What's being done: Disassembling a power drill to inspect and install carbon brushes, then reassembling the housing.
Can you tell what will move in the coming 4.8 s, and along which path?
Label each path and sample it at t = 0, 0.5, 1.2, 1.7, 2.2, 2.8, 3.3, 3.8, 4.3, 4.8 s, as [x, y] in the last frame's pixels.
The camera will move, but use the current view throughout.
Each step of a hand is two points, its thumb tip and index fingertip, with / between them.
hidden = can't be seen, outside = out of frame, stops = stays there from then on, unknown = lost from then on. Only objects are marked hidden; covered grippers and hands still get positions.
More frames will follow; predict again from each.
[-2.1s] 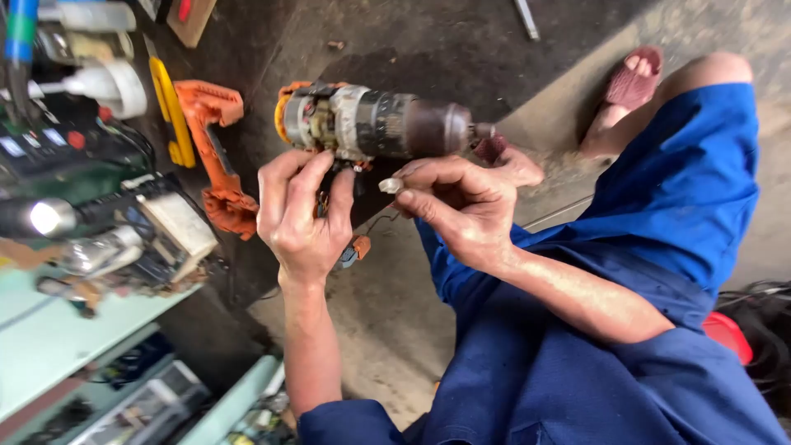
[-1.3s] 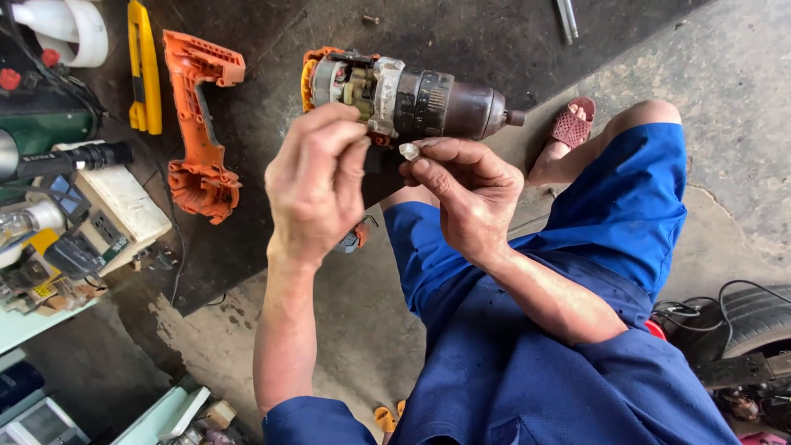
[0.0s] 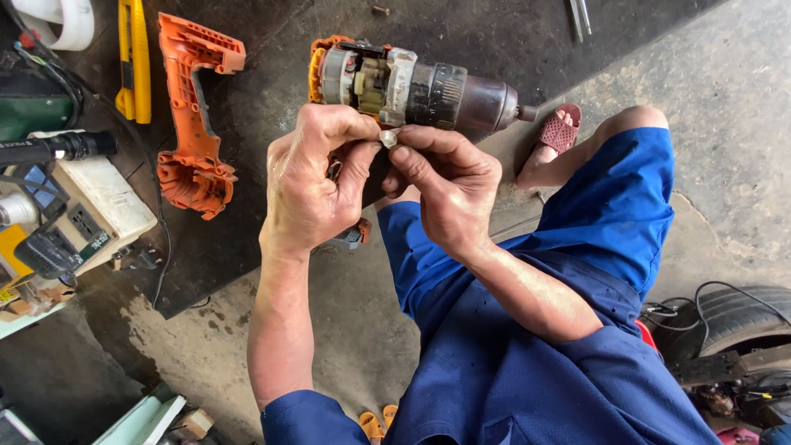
small translucent plastic piece: [389, 137] hidden hidden [419, 129] [417, 122] [401, 126] [406, 126] [412, 125] [415, 122] [424, 115]
left hand: [368, 133]/[365, 133] [382, 133]/[404, 135] [411, 131]/[420, 132] [414, 126]/[410, 133] [413, 119]/[409, 126] [391, 126]/[393, 130] [392, 124]/[401, 130] [399, 132]/[405, 132] [404, 132]/[408, 127] [414, 113]/[413, 106]
right hand: [397, 150]/[403, 135] [445, 159]/[451, 144] [461, 162]/[455, 158] [463, 159]/[457, 156] [467, 158]/[461, 154] [467, 157]/[457, 157] [458, 158]/[450, 156] [437, 155]/[434, 129] [421, 150]/[405, 132] [414, 172]/[405, 124]

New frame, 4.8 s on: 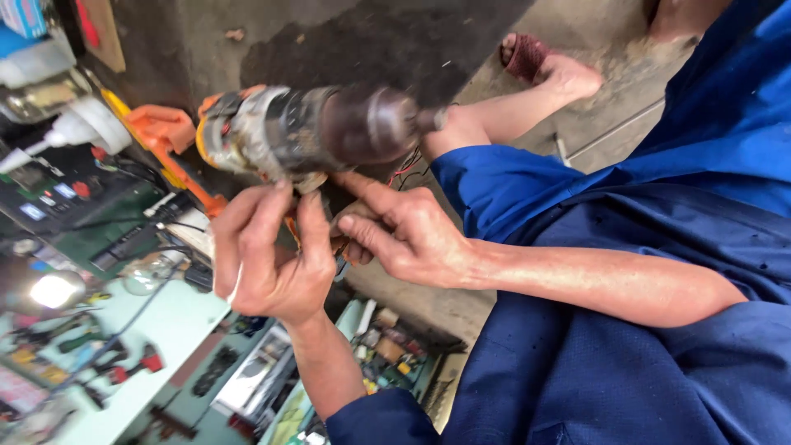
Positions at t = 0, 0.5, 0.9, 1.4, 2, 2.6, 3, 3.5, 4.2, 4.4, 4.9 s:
opened orange power drill: [284, 133] [286, 137] [288, 138] [292, 138] [289, 145] [283, 155] [283, 155] [297, 156] [301, 151] [290, 158] [309, 148]
metal tweezers: hidden outside outside outside outside outside outside outside outside outside [388, 229]
left hand: [299, 182]/[284, 187] [303, 178]/[297, 187] [303, 177]/[296, 189] [314, 179]/[311, 187] [311, 193]/[308, 191] [270, 239]/[250, 232] [281, 269]/[253, 231] [294, 273]/[271, 235] [330, 294]/[277, 237] [313, 289]/[252, 219] [312, 225]/[258, 203]
right hand: [344, 225]/[328, 164] [354, 211]/[339, 207] [355, 212]/[336, 209] [354, 228]/[320, 194] [364, 223]/[332, 218] [352, 238]/[320, 196] [375, 231]/[352, 201] [424, 194]/[418, 180] outside outside [367, 239]/[367, 226]

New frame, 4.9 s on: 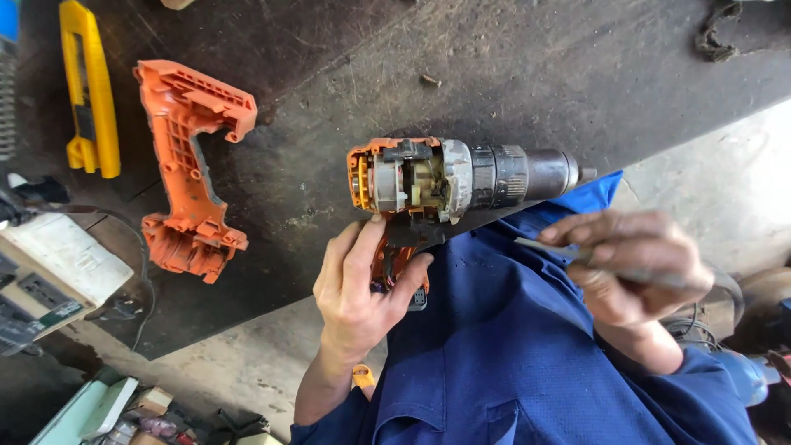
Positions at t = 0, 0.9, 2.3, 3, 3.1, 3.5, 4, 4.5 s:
opened orange power drill: [439, 183] [439, 184] [442, 185] [447, 182] [449, 182] [451, 180] [454, 177] [458, 178]
metal tweezers: [599, 262] [516, 276] [510, 270] [507, 271] [509, 273] [503, 272] [508, 266] [501, 276]
left hand: [428, 254]/[376, 222] [431, 254]/[392, 220] [428, 249]/[397, 222] [427, 246]/[398, 223] [429, 246]/[400, 223] [436, 249]/[389, 225] [423, 238]/[397, 215] [421, 244]/[397, 216]
right hand: [579, 268]/[589, 258] [482, 286]/[493, 261] [468, 259]/[472, 244] [459, 250]/[462, 238] [455, 250]/[461, 237] [459, 248]/[456, 239] [456, 246]/[463, 239] [460, 257]/[462, 243]

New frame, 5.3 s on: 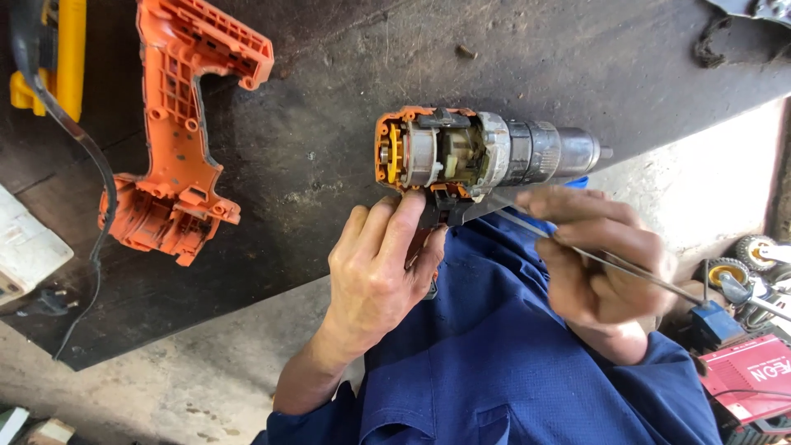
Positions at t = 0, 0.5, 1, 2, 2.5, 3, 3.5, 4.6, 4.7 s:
opened orange power drill: [476, 156] [469, 156] [481, 152] [460, 154] [463, 161] [469, 157] [472, 158] [470, 168] [468, 167]
metal tweezers: [593, 256] [547, 267] [563, 271] [496, 232] [514, 225] [496, 234] [494, 232] [527, 249] [489, 250]
left hand: [442, 223]/[419, 193] [424, 244]/[392, 221] [429, 240]/[402, 217] [414, 224]/[397, 204] [416, 227]/[396, 207] [418, 227]/[397, 206] [419, 226]/[399, 205] [416, 219]/[409, 235] [423, 219]/[411, 237]
right hand: [544, 233]/[568, 232] [501, 266]/[524, 255] [520, 266]/[537, 266] [449, 210]/[465, 220] [458, 216]/[485, 211] [446, 213]/[457, 218] [494, 217]/[459, 225] [502, 262]/[506, 270] [470, 263]/[470, 269]

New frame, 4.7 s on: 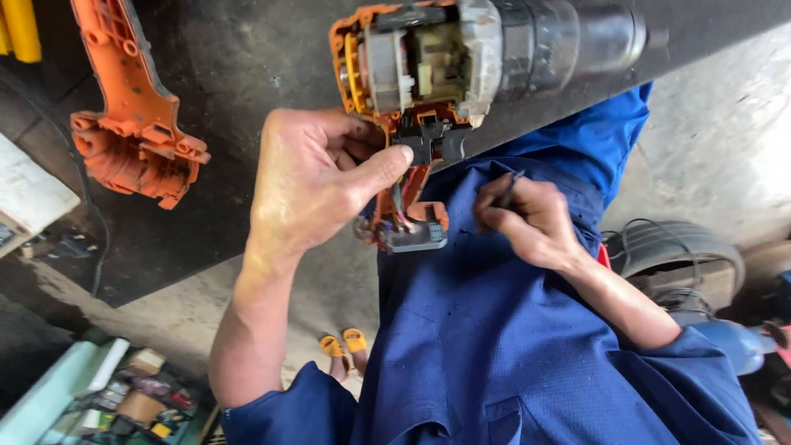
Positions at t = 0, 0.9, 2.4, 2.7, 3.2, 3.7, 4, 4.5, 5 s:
opened orange power drill: [451, 74] [443, 96] [441, 87] [460, 82] [460, 82] [460, 82] [460, 82] [458, 84] [449, 79]
metal tweezers: [507, 193] [516, 194] [517, 197] [681, 119] hidden hidden hidden hidden hidden
left hand: [406, 149]/[392, 171] [434, 158]/[420, 173] [342, 244]/[342, 236] [336, 245]/[333, 233] outside unknown
right hand: [484, 208]/[483, 215] [492, 232]/[471, 184] [500, 240]/[470, 184] [638, 139]/[670, 105] outside outside/[735, 50] [690, 116]/[689, 113] [520, 241]/[506, 182] [506, 238]/[494, 180]

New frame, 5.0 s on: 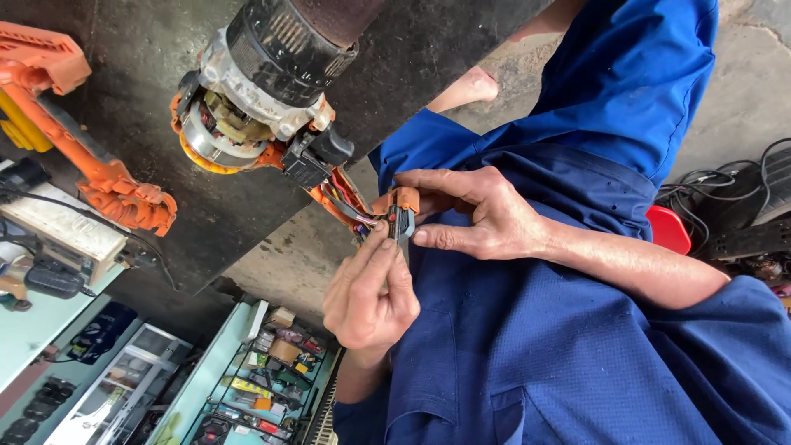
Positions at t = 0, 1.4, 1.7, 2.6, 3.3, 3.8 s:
opened orange power drill: [274, 99] [289, 101] [307, 99] [328, 6] outside outside
left hand: [395, 247]/[394, 243] [389, 244]/[371, 235] [375, 261]/[336, 229] [396, 242]/[346, 207] [370, 248]/[335, 197] [166, 227]/[87, 233]
right hand: [406, 240]/[388, 178] [411, 249]/[388, 194] [410, 220]/[393, 195] [419, 203]/[398, 179] [411, 159]/[409, 112] [439, 164]/[439, 166]

